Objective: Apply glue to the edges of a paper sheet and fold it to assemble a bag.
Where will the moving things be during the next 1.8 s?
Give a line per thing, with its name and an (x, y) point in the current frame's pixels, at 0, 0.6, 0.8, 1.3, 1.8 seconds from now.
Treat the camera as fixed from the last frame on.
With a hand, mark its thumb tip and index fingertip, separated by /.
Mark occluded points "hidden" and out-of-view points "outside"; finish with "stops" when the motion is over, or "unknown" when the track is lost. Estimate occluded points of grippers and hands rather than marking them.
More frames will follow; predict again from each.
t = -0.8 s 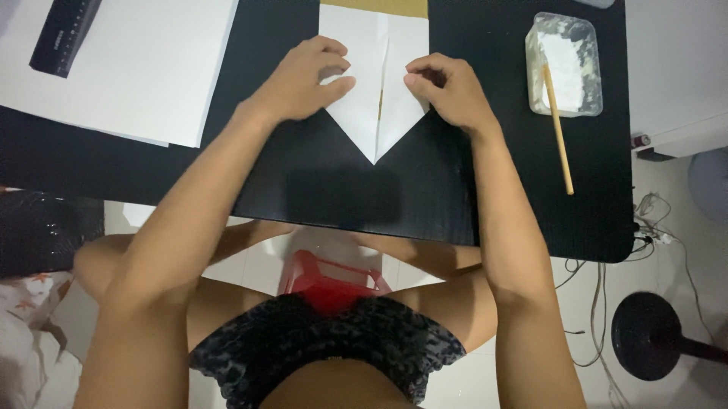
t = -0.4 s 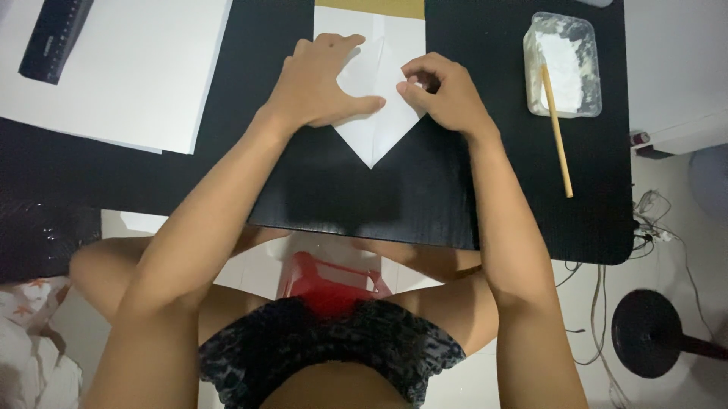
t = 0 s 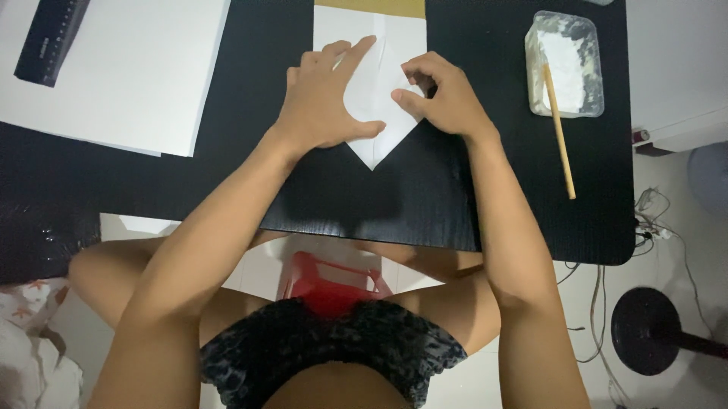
folded white and tan paper bag: (372, 83) (373, 81) (375, 76) (382, 73) (382, 72)
left hand: (385, 124)/(372, 40) (356, 117)/(361, 48) (350, 87)/(355, 52) (350, 68)/(358, 60) (351, 61)/(358, 55)
right hand: (396, 93)/(401, 74) (396, 92)/(401, 69) (403, 91)/(418, 51) (396, 158)/(386, 144) (405, 157)/(378, 145)

